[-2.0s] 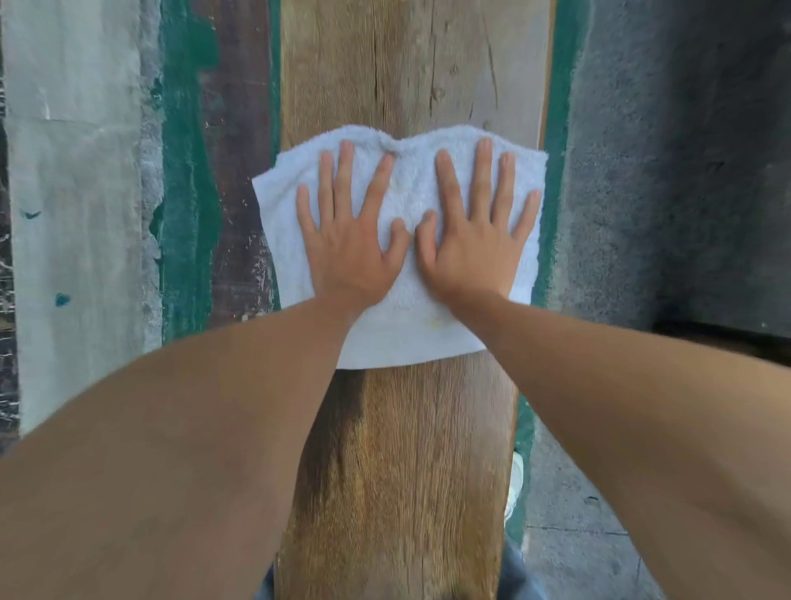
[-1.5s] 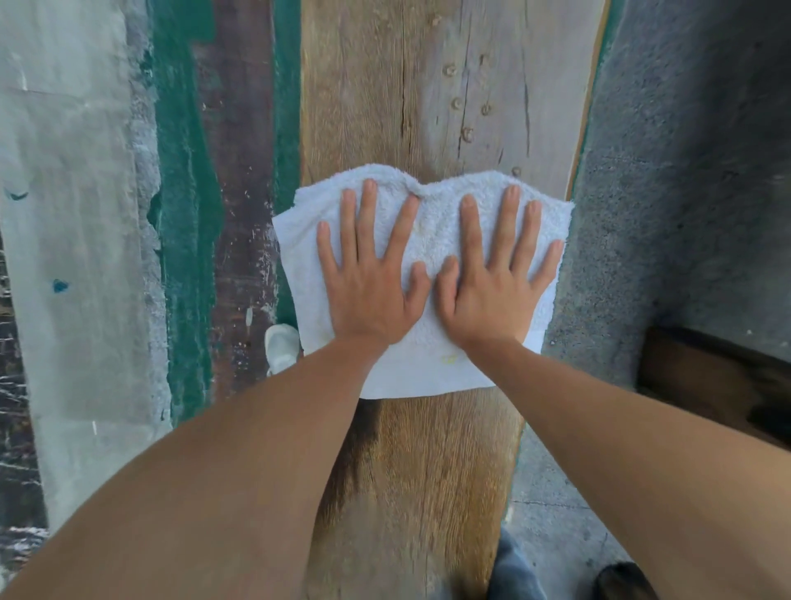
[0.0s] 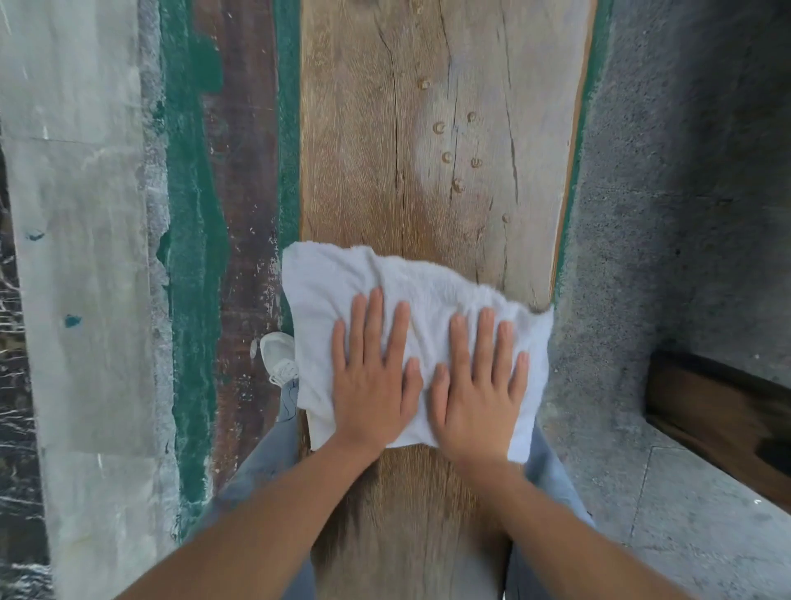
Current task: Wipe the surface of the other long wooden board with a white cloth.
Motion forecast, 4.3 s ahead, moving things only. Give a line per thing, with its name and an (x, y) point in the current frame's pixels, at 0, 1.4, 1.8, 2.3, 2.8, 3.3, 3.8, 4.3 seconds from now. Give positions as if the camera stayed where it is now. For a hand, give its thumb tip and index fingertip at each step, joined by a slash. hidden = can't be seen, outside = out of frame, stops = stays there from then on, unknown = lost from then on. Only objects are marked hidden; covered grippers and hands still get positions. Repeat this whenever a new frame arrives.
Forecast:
white cloth: (418, 353) outside outside outside outside (443, 108) outside outside
left hand: (407, 354)/(393, 303) outside outside outside outside (431, 110)/(422, 39) outside outside
right hand: (451, 364)/(472, 320) outside outside outside outside (467, 103)/(480, 75) outside outside

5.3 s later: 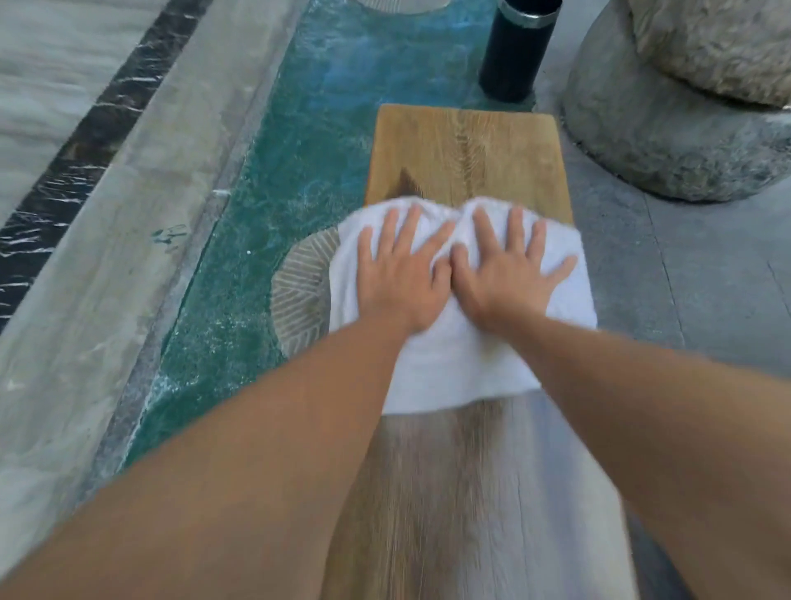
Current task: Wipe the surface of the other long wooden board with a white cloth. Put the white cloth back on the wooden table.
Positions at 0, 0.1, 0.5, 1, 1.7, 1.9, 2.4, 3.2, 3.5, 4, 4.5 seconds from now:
white cloth: (457, 303) (465, 238) (462, 184) (462, 195) (450, 198) (449, 196) (455, 201) outside outside outside outside
left hand: (439, 253)/(444, 214) (448, 196)/(450, 166) (456, 118)/(450, 111) (457, 113)/(443, 137) (461, 101)/(444, 129) (464, 103)/(446, 124) (411, 110)/(370, 128) outside outside outside unknown
right hand: (465, 244)/(486, 207) (469, 186)/(486, 158) (484, 117)/(487, 122) (491, 105)/(487, 133) (487, 111)/(486, 128) (486, 102)/(484, 124) (538, 106)/(550, 140) outside outside outside unknown

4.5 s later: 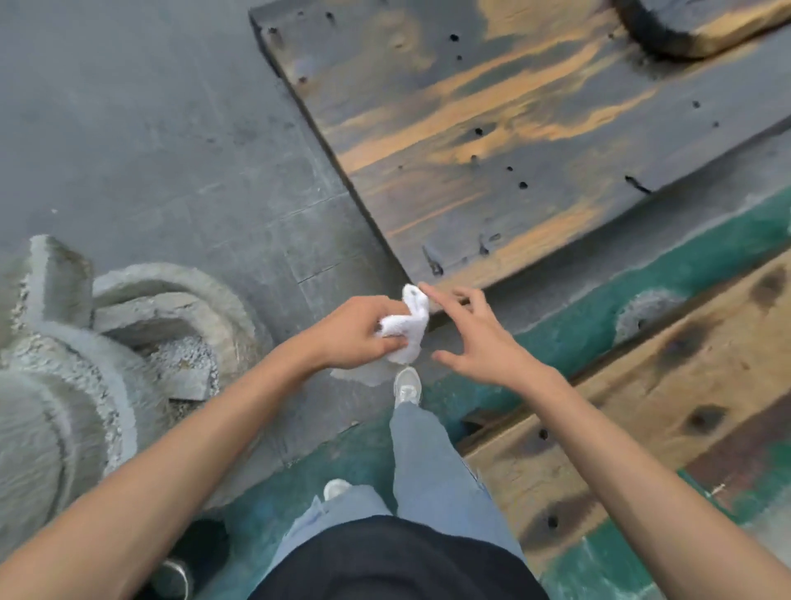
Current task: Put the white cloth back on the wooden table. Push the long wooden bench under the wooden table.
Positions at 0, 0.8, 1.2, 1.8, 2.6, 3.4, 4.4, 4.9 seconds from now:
white cloth: (407, 324) (487, 280) stops
left hand: (402, 342)/(403, 335) (351, 204)/(350, 199) (287, 51)/(283, 10) outside outside outside outside outside
right hand: (434, 356)/(419, 290) (480, 200)/(480, 183) (411, 75)/(421, 61) outside outside outside outside outside

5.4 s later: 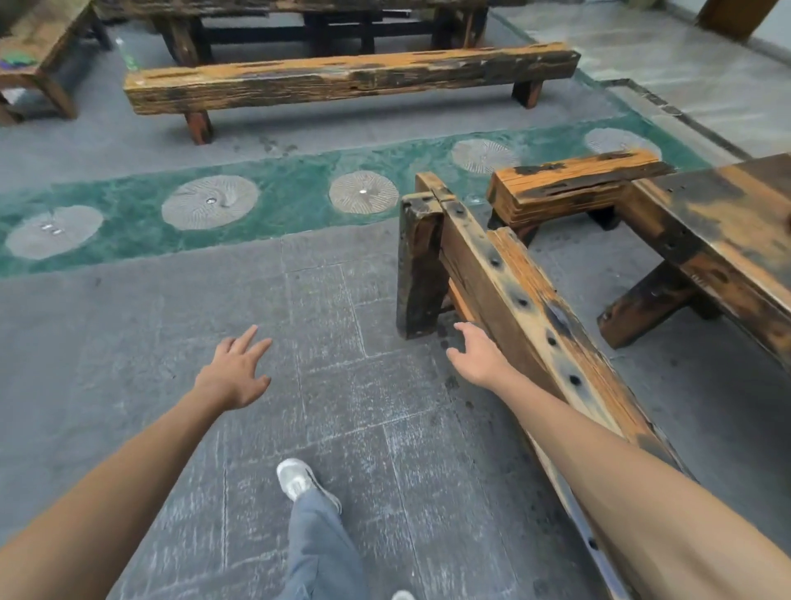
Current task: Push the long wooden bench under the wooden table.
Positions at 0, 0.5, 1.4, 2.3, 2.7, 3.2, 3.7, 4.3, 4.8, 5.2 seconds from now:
long wooden bench with backrest: (556, 359) (556, 359) (556, 359) (457, 247) (461, 249) (504, 238) (543, 278) (549, 250) (541, 246) (541, 250)
left hand: (268, 377)/(266, 339) (272, 235)/(280, 220) (435, 173)/(446, 174) (442, 180)/(439, 189) (445, 178)/(438, 186) (470, 175)/(467, 179) (476, 177)/(475, 188) (481, 190)/(472, 194) (481, 190)/(473, 194) (476, 192)/(463, 190)
right hand: (450, 351)/(458, 326) (414, 246)/(423, 244) (452, 194)/(466, 207) (462, 193)/(456, 213) (467, 192)/(464, 212) (482, 188)/(489, 205) (476, 186)/(490, 207) (489, 190)/(490, 214) (491, 189)/(485, 210) (486, 192)/(481, 212)

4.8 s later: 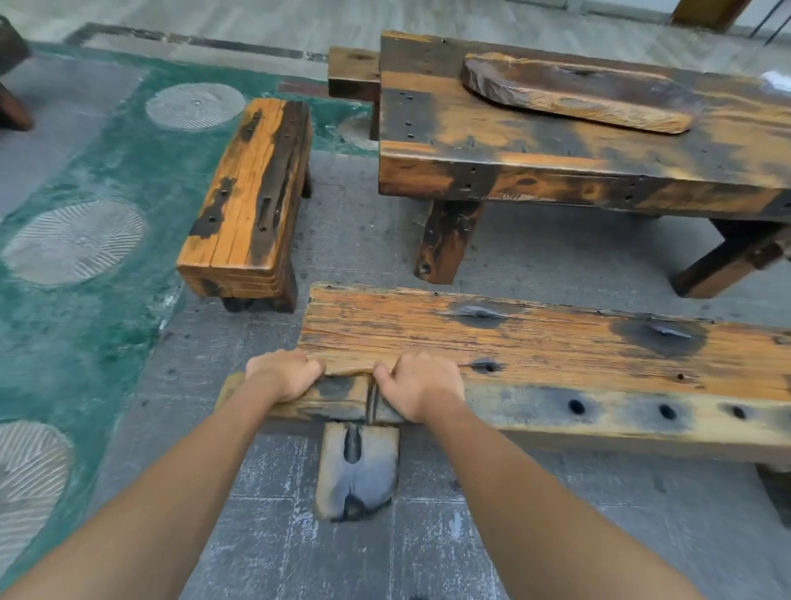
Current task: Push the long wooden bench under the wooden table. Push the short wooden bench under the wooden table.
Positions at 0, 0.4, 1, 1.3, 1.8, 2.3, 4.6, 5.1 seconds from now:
long wooden bench with backrest: (612, 377) (611, 379) (614, 412) (615, 420) (577, 387) (497, 364) hidden hidden
left hand: (320, 359)/(305, 371) (315, 369)/(292, 388) (314, 368)/(310, 392) (306, 391)/(300, 415) (315, 392)/(308, 413) (274, 379)/(280, 404) unknown
right hand: (376, 359)/(410, 392) (376, 372)/(410, 403) (377, 369)/(409, 400) (379, 389)/(409, 426) (366, 382)/(393, 400) (359, 381)/(379, 403) unknown

